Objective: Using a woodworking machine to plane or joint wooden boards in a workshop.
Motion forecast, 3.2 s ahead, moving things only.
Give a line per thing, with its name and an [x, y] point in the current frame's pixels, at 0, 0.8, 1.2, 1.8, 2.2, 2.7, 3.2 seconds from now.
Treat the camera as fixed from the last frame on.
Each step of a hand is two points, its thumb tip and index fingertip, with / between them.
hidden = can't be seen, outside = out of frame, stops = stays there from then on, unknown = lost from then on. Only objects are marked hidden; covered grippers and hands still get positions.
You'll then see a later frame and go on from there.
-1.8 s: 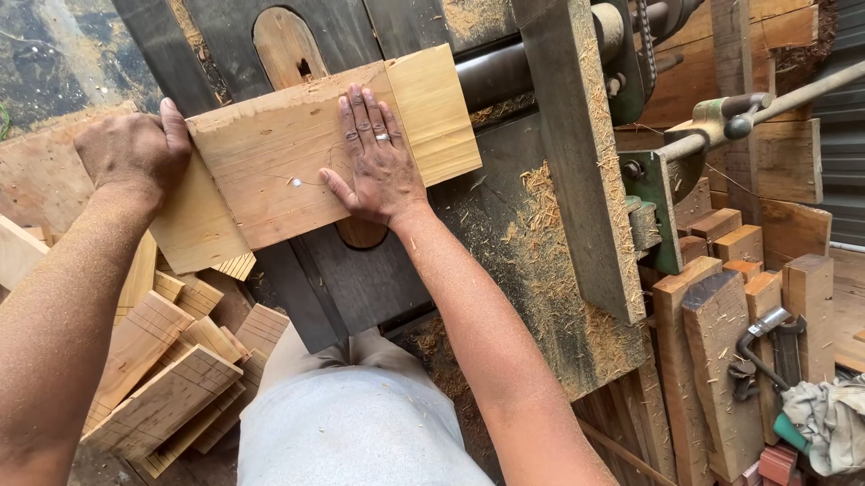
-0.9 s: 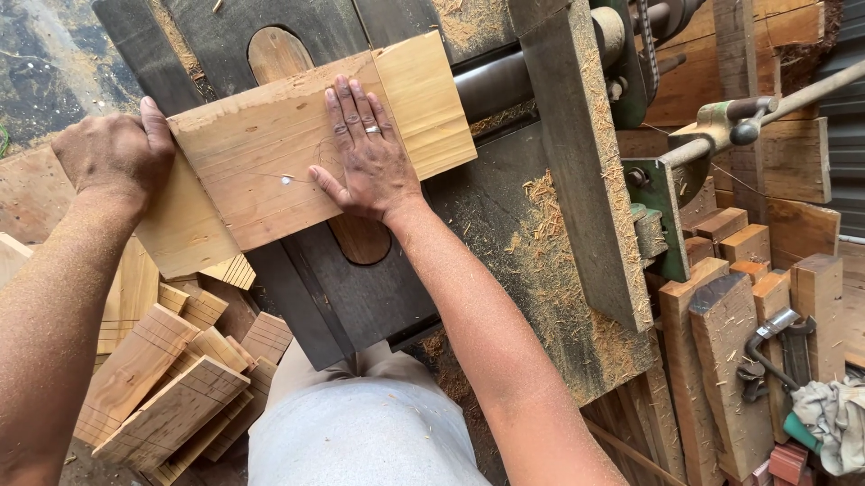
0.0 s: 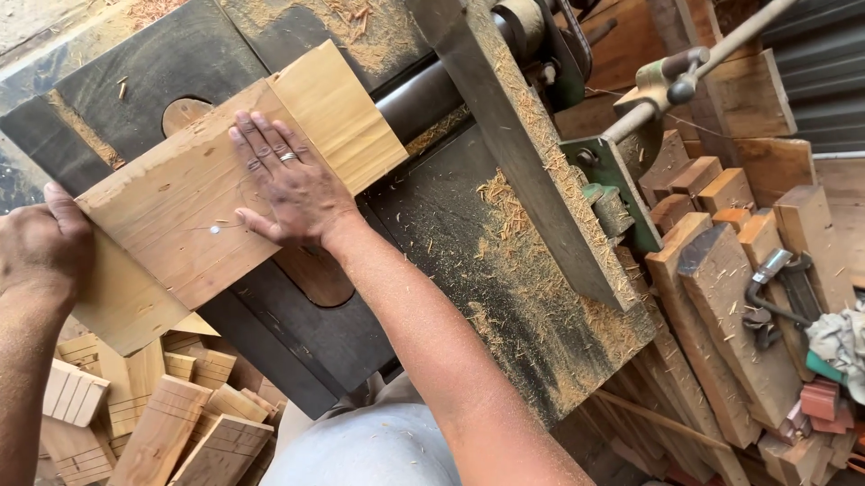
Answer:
wide wooden board with tenoned ends and a white dot: [216, 203] [206, 201] [204, 194] [200, 190] [188, 179] [186, 273] outside
left hand: [52, 189]/[83, 230] [47, 201]/[59, 247] [46, 203]/[59, 243] [42, 199]/[54, 248] [30, 185]/[54, 234] [68, 278]/[79, 306] outside
right hand: [239, 208]/[237, 129] [235, 209]/[233, 125] [234, 206]/[232, 121] [232, 199]/[226, 112] [221, 190]/[211, 99] [212, 346]/[201, 282] outside/[297, 459]

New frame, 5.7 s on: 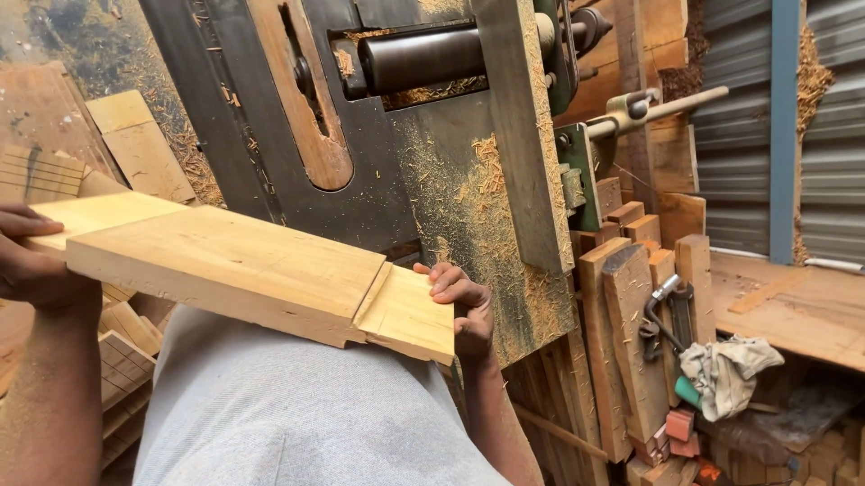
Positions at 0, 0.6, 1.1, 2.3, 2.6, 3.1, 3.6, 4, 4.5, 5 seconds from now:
wide wooden board with tenoned ends and a white dot: [236, 270] [233, 279] [244, 285] [260, 219] [277, 175] [275, 155] [275, 136] [276, 124] [278, 111] [277, 103]
left hand: [109, 226]/[51, 233] [8, 220]/[68, 247] [36, 219]/[87, 244] [174, 189]/[111, 190] [185, 144]/[132, 158] [185, 128]/[131, 150] [184, 112]/[138, 138] [187, 97]/[134, 122] [186, 83]/[136, 106] [186, 75]/[138, 97]
right hand: [456, 329]/[438, 301] [422, 312]/[438, 260] [419, 312]/[426, 297] [286, 270]/[330, 176] [301, 214]/[339, 131] [301, 181]/[339, 105] [295, 147]/[340, 83] [296, 133]/[340, 69] [294, 117]/[337, 54] [294, 112]/[334, 46]

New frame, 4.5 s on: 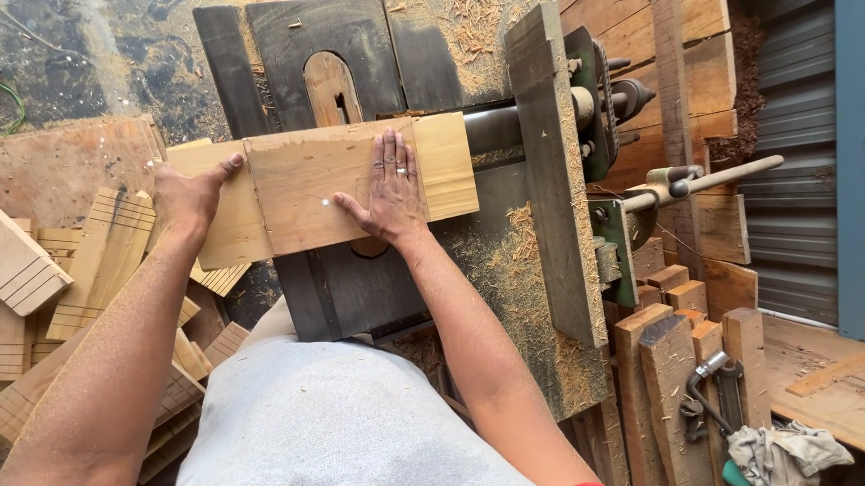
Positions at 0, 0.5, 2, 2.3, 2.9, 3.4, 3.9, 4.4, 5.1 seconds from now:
wide wooden board with tenoned ends and a white dot: [322, 189] [322, 181] [318, 170] [316, 169] [324, 214] [335, 223] [316, 169] [310, 136] [227, 253]
left hand: [240, 164]/[194, 183] [241, 156]/[197, 174] [236, 136]/[189, 148] [234, 130]/[189, 144] [246, 181]/[204, 185] [250, 208]/[217, 223] [231, 146]/[183, 164] [226, 107]/[175, 127] [170, 156]/[170, 183]
right hand: [337, 197]/[382, 136] [336, 191]/[379, 128] [333, 181]/[383, 119] [333, 177]/[385, 118] [341, 215]/[389, 159] [354, 250]/[388, 188] [338, 190]/[373, 125] [330, 154]/[366, 85] [371, 266]/[424, 210]

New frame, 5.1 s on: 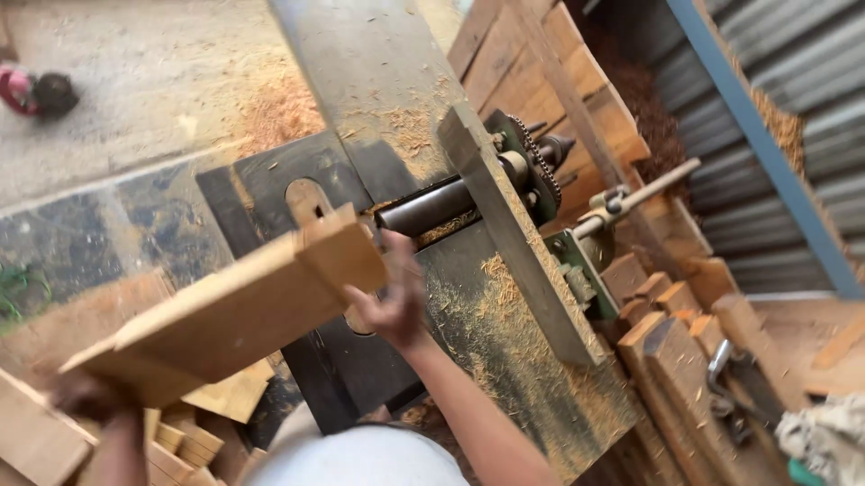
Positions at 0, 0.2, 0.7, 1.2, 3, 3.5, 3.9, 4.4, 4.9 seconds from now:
wide wooden board with tenoned ends and a white dot: [223, 317] [186, 394] [189, 432] outside [42, 345] stops
pale wooden board with saw kerfs at one end: [227, 390] [227, 390] [227, 390] [227, 390] [227, 390] [125, 406] [153, 419] [199, 412] [356, 346]
left hand: [171, 247]/[172, 271] [151, 279]/[156, 298] [70, 423]/[84, 428] outside [201, 414]/[190, 430] [140, 416]/[138, 430] [180, 430]/[194, 429] [227, 444]/[244, 460] [240, 396]/[196, 402]
right hand: [342, 288]/[375, 231] [358, 361]/[360, 321] [336, 397]/[321, 385] [322, 413]/[303, 411] unknown

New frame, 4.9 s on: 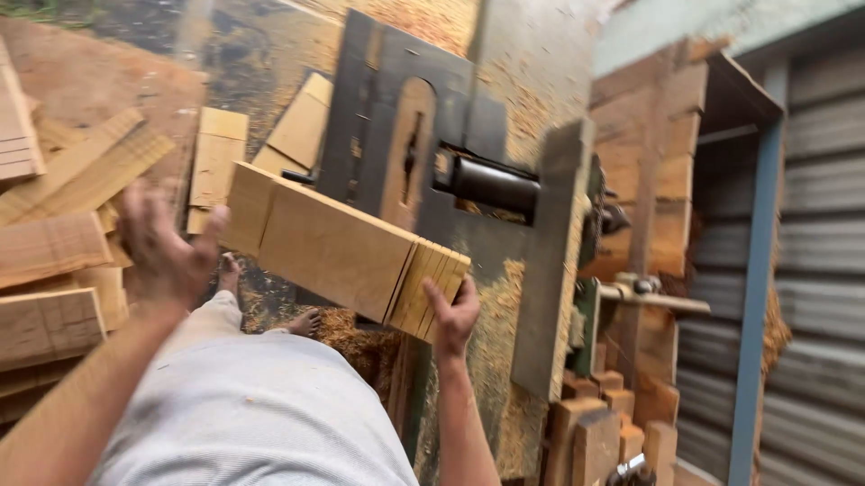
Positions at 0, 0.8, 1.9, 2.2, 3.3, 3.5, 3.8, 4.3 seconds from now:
pale wooden board with saw kerfs at one end: [345, 251] [455, 165] [543, 53] [558, 47] [594, 70] [594, 76] [597, 82] [607, 93]
left hand: [224, 211]/[179, 190] [281, 133]/[274, 108] [313, 75]/[282, 103] [310, 74]/[279, 103] [318, 70]/[291, 96] [319, 70]/[289, 99] [322, 69]/[293, 96] [323, 69]/[296, 95]
right hand: [425, 280]/[435, 271] [363, 215]/[400, 180] [384, 156]/[430, 126] [387, 153]/[431, 124] [399, 145]/[439, 118] [402, 145]/[440, 118] [406, 143]/[442, 117] [410, 142]/[446, 117]

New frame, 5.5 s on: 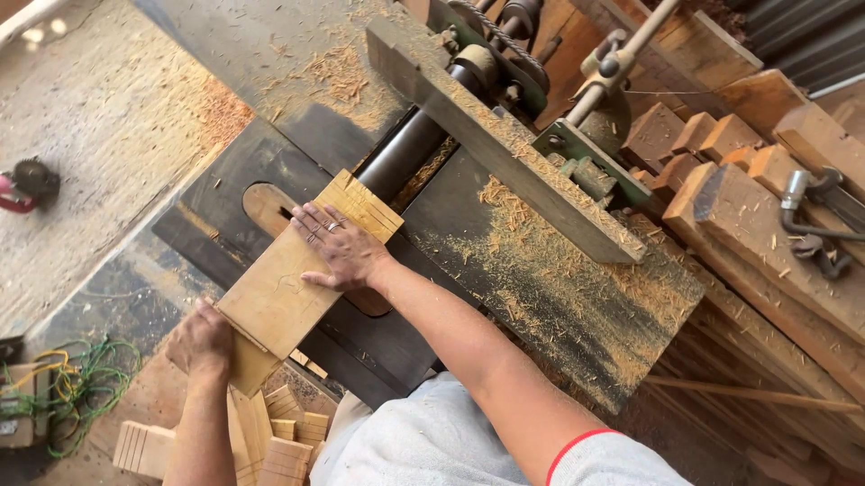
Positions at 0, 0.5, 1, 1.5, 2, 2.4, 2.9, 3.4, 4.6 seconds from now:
left hand: [200, 300]/[214, 332] [201, 297]/[216, 334] [200, 298]/[214, 326] [200, 298]/[212, 329] [197, 297]/[212, 328] [198, 296]/[210, 324] [196, 294]/[209, 325] [197, 293]/[218, 329] [210, 317]/[225, 344]

